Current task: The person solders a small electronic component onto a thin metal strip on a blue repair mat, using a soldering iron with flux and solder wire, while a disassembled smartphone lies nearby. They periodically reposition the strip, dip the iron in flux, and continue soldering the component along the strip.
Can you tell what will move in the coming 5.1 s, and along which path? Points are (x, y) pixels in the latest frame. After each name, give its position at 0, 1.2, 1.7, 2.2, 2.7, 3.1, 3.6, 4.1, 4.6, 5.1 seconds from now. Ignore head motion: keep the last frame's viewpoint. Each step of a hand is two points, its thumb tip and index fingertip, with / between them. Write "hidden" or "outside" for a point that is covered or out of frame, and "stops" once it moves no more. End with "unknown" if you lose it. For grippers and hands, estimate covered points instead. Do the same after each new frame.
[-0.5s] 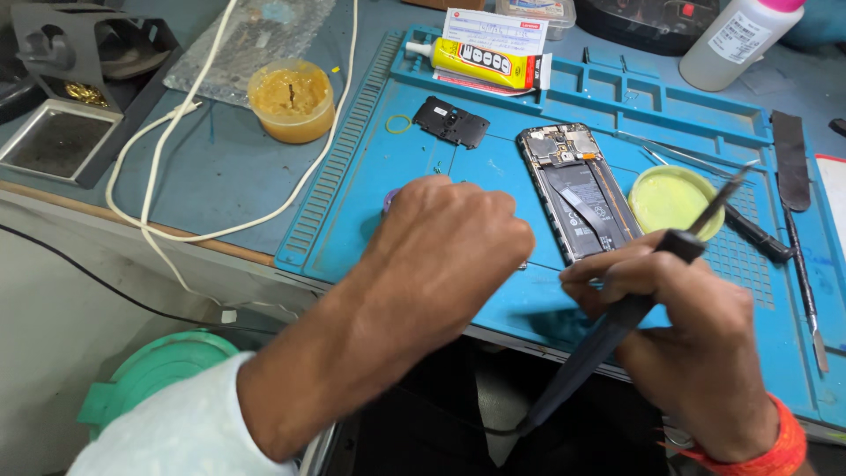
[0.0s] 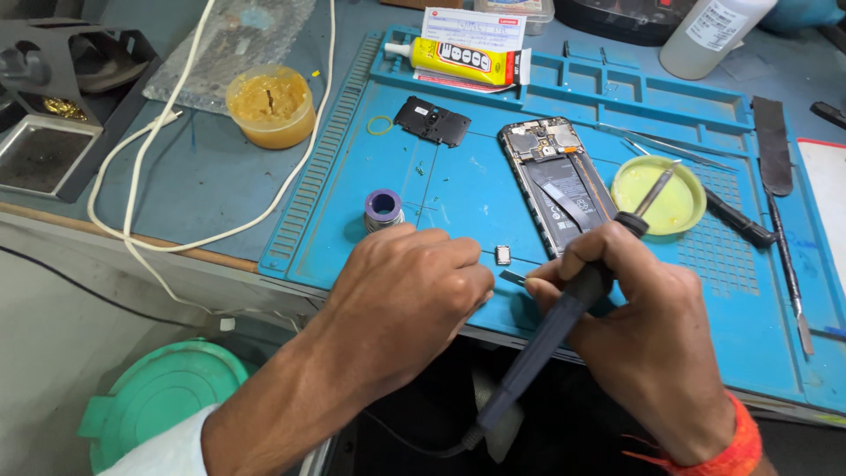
dark soldering iron: (571, 304) (551, 297) (558, 297) (581, 301) (575, 301) (562, 270) (373, 181) (434, 117) outside (411, 24)
thin metal strip: (517, 279) (506, 271) (513, 264) (519, 267) (516, 267) (494, 247) (405, 225) (303, 200) stops
left hand: (473, 290)/(461, 303) (484, 299)/(469, 299) (494, 294)/(479, 284) (455, 256)/(473, 274) (435, 254)/(460, 268) (336, 237)/(345, 236) (249, 226)/(264, 225) (241, 225)/(256, 222) (230, 227)/(246, 223) (229, 232)/(244, 227)
right hand: (535, 290)/(571, 268) (510, 290)/(548, 266) (525, 276)/(565, 255) (541, 281)/(582, 268) (540, 285)/(573, 265) (514, 257)/(553, 237) (372, 194)/(356, 163) (372, 94)/(365, 41) (347, 22)/(373, 46) (323, 76)/(335, 78)

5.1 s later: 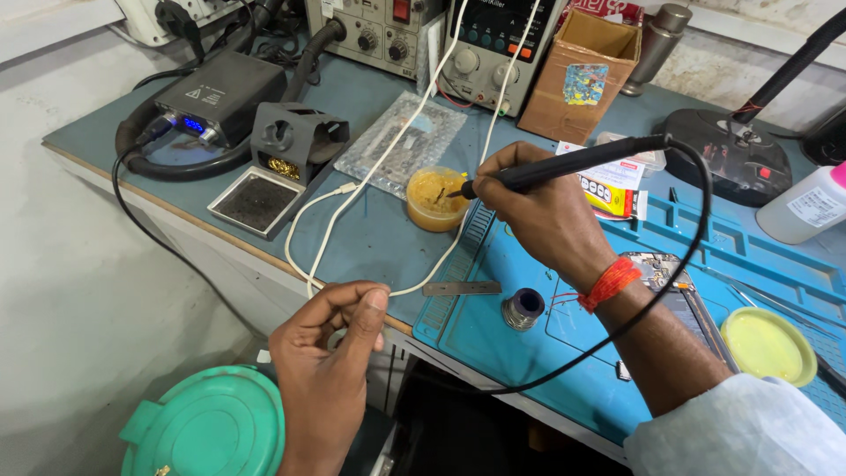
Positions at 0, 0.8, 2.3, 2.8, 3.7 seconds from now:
dark soldering iron: (558, 165) (647, 177) (667, 439) stops
left hand: (382, 298)/(388, 294) (404, 306)/(406, 301) (522, 338)/(519, 323) stops
right hand: (475, 187)/(481, 189) (543, 178)/(540, 169) (613, 406)/(626, 381) (614, 404)/(625, 379) (610, 398)/(618, 373)

